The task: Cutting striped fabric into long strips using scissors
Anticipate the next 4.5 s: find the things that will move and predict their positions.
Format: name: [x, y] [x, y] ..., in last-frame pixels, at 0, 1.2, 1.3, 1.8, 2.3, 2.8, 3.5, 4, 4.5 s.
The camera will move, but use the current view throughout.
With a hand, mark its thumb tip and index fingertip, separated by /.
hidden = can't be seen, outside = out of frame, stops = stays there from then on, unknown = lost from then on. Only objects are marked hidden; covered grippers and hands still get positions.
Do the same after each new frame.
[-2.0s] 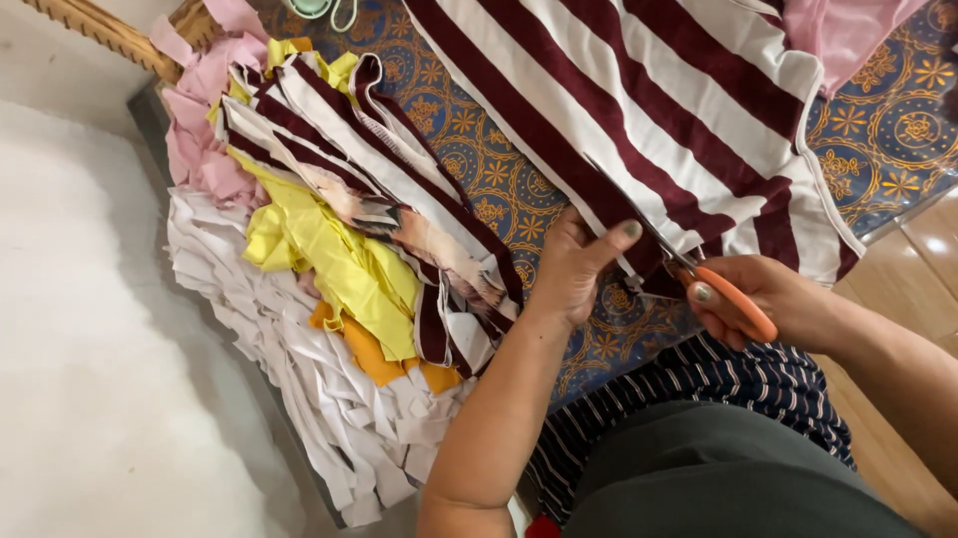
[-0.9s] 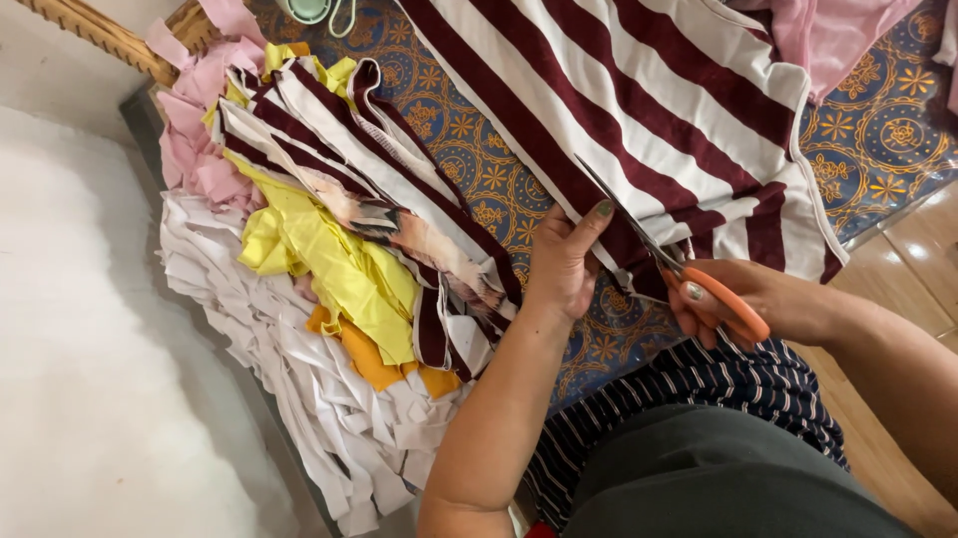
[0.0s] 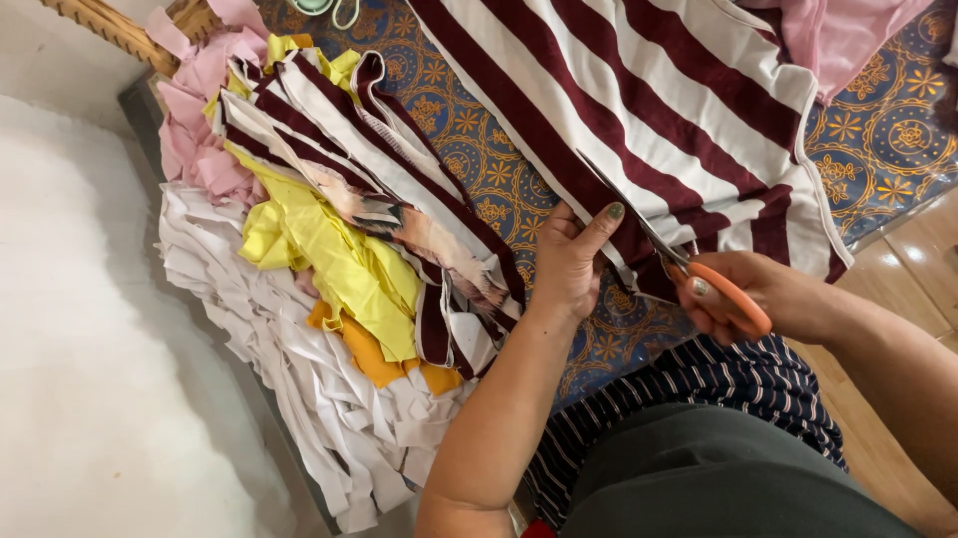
orange-handled scissors: [681, 265] [684, 245] [686, 246] [687, 235] [695, 237] [679, 225] [683, 233] [680, 225] [676, 212]
maroon and white striped garment: [651, 127] [644, 116] [642, 116] [639, 111] [631, 110] [628, 105] [608, 92] [598, 94] [593, 93]
left hand: [615, 217]/[605, 198] [598, 204]/[562, 197] [588, 193]/[593, 178] [597, 198]/[599, 184] [604, 202]/[605, 186] [609, 199]/[610, 183] [580, 175]/[569, 156] [580, 175]/[566, 150] [584, 176]/[572, 147]
right hand: [686, 295]/[697, 316] [691, 274]/[702, 293] [691, 277]/[709, 299] [696, 244]/[699, 283] [709, 254]/[701, 284] [687, 242]/[695, 272] [696, 247]/[686, 278] [692, 242]/[710, 278] [682, 229]/[682, 255]

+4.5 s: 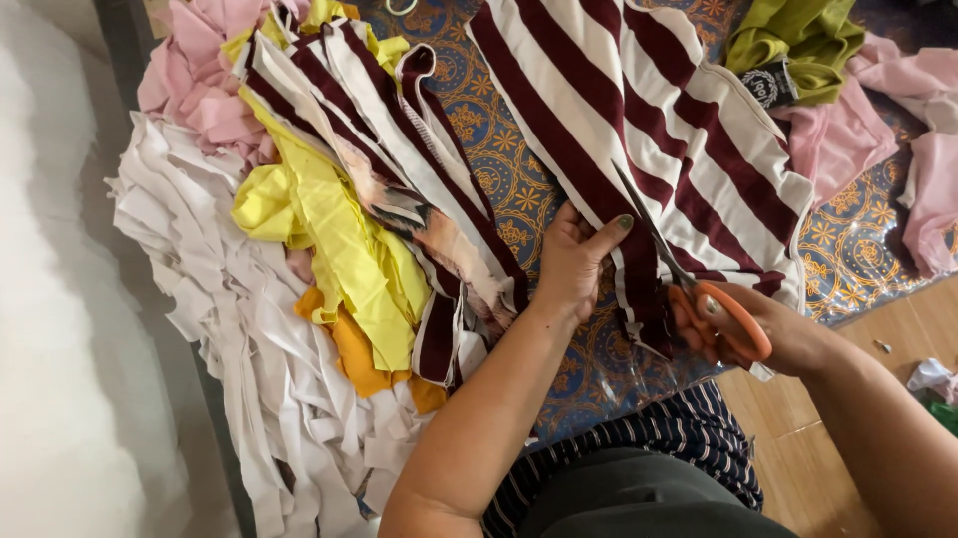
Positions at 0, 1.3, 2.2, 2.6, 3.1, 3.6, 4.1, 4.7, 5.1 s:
orange-handled scissors: [689, 282] [688, 262] [697, 271] [703, 263] [699, 248] [703, 252] [696, 263] [690, 282] [722, 306]
maroon and white striped garment: [651, 157] [649, 159] [640, 150] [636, 153] [635, 150] [638, 150] [637, 147] [633, 154] [628, 156]
left hand: [624, 228]/[608, 198] [621, 220]/[620, 209] [613, 208]/[610, 190] [616, 212]/[616, 201] [623, 222]/[622, 213] [615, 210]/[615, 207] [598, 200]/[591, 180] [580, 211]/[541, 176] [565, 211]/[525, 179]
right hand: [699, 298]/[680, 321] [699, 277]/[682, 303] [718, 294]/[696, 312] [716, 281]/[718, 307] [714, 265]/[697, 280] [719, 284]/[696, 284] [710, 291]/[706, 316] [715, 293]/[686, 320] [759, 337]/[735, 357]

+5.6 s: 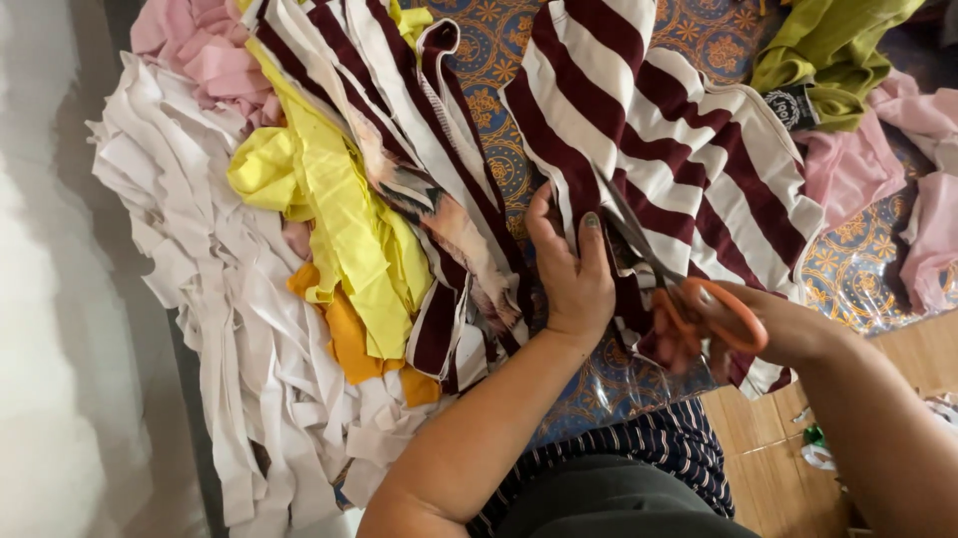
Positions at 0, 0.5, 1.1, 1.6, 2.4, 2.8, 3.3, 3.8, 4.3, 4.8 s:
orange-handled scissors: [669, 281] [641, 271] [646, 279] [652, 271] [659, 274] [663, 281] [679, 284] stops
left hand: [590, 223]/[552, 187] [599, 226]/[564, 186] [608, 198]/[593, 190] [625, 206]/[622, 212] [618, 216]/[614, 218] [616, 215]/[613, 204] [614, 212]/[616, 202] [617, 214]/[618, 206] [617, 213]/[619, 209] [621, 214]/[627, 196]
right hand: [696, 280]/[665, 332] [661, 286]/[639, 317] [653, 295]/[658, 331] [666, 292]/[664, 325] [661, 308]/[652, 292] [681, 309]/[658, 316] [709, 322]/[659, 329] [689, 319]/[656, 308] [692, 328]/[654, 318] [686, 321]/[660, 308]

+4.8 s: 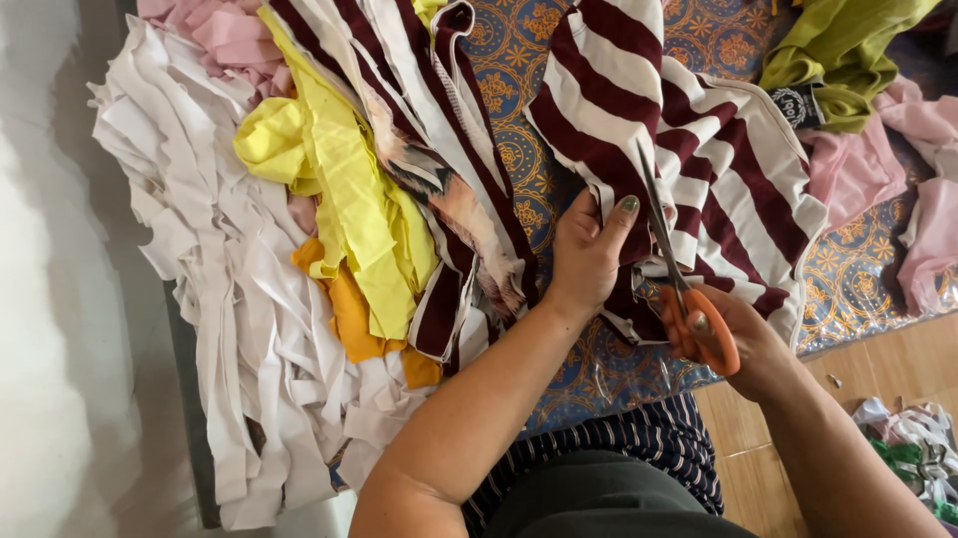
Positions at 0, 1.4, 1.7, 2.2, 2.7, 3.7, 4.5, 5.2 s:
orange-handled scissors: [678, 282] [723, 262] [727, 270] [704, 258] [703, 262] [692, 245] [694, 255] [677, 246]
left hand: [634, 206]/[639, 188] [607, 210]/[615, 189] [601, 211]/[615, 197] [616, 221]/[613, 240] [619, 211]/[632, 197] [641, 225]/[665, 205] [578, 173]/[584, 159] [598, 189]/[602, 157]
right hand: [688, 316]/[660, 303] [752, 278]/[726, 306] [769, 317]/[729, 309] [730, 293]/[704, 294] [728, 295]/[712, 303] [716, 264]/[706, 294] [729, 283]/[711, 308] [700, 279]/[683, 291]

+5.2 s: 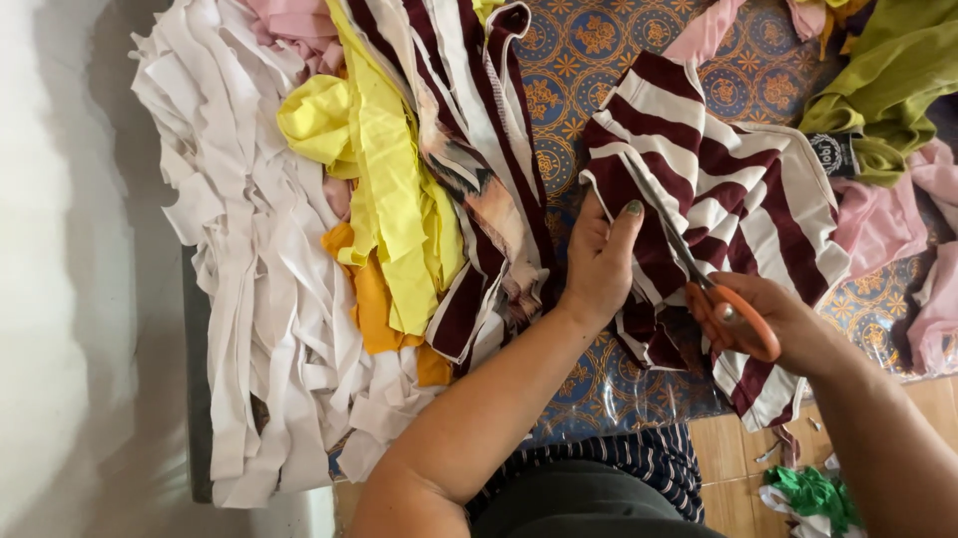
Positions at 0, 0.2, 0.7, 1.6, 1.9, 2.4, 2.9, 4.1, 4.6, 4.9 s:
orange-handled scissors: [699, 278] [696, 281] [698, 284] [687, 291] [696, 288] [694, 274] [686, 269] [771, 162] [797, 170] [783, 172]
maroon and white striped garment: [716, 217] [715, 215] [718, 219] [713, 220] [714, 219] [720, 225] [716, 224] [696, 248] stops
striped fabric strip with cat print: hidden hidden hidden hidden hidden hidden hidden [638, 274] [662, 360] [579, 511]
left hand: [635, 213]/[641, 184] [637, 220]/[650, 191] [635, 220]/[647, 182] [609, 202]/[616, 192] [618, 216]/[630, 205] [611, 234]/[614, 201] [614, 233]/[621, 201] [624, 230]/[652, 214] [623, 309]/[614, 262] unknown
right hand: [721, 312]/[699, 324] [729, 326]/[681, 309] [714, 322]/[688, 317] [711, 333]/[679, 330] [731, 332]/[685, 326] [718, 318]/[688, 304] [711, 312]/[688, 313] [746, 218]/[723, 216] [761, 189]/[751, 180] [754, 193]/[745, 180]

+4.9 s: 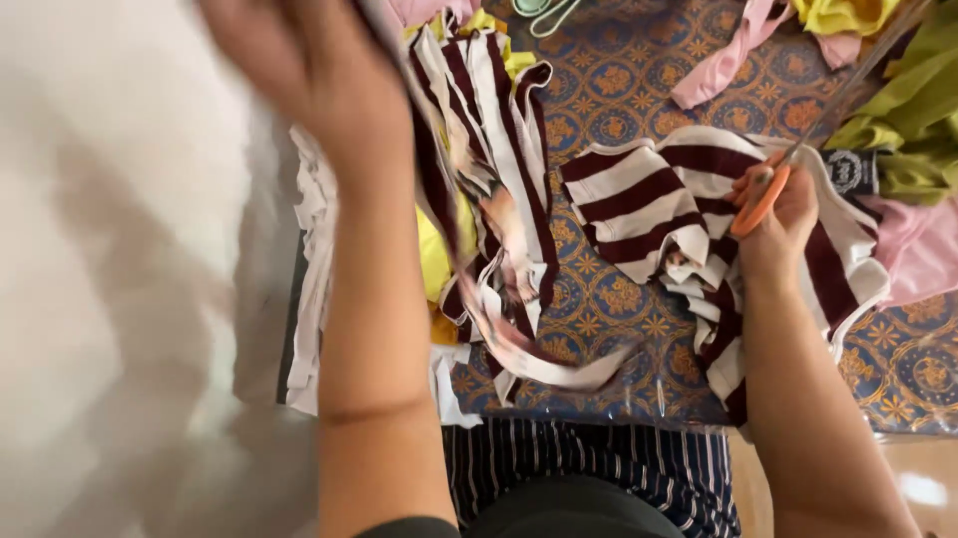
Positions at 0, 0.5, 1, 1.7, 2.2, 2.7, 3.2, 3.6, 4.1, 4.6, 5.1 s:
orange-handled scissors: [793, 149] [797, 150] [825, 139] [941, 191] [819, 156] [801, 183] [818, 203] [820, 307] [839, 328] [838, 325] [737, 499]
maroon and white striped garment: [716, 232] [716, 232] [717, 225] [683, 201] [656, 226] [658, 231] [669, 234] [669, 234] [681, 240] [675, 238] [677, 247]
striped fabric strip with cat print: [457, 262] [471, 205] [459, 180] stops
left hand: outside [565, 123]/[522, 75] [585, 160]/[587, 138] [708, 141]/[657, 77] [672, 109]/[655, 47] [655, 82]/[653, 44] [629, 307]/[670, 314] [666, 366]/[678, 349] [656, 351]/[669, 346] [647, 358]/[676, 343] [670, 353]/[676, 347]
right hand: [762, 170]/[764, 163] [767, 168]/[764, 163] [781, 166]/[794, 150] [906, 207]/[910, 170] [797, 196]/[777, 176] [771, 197]/[783, 182] [798, 193]/[826, 186] [808, 350]/[776, 340] [814, 359]/[775, 338] [814, 361]/[772, 337] [755, 529]/[711, 529]

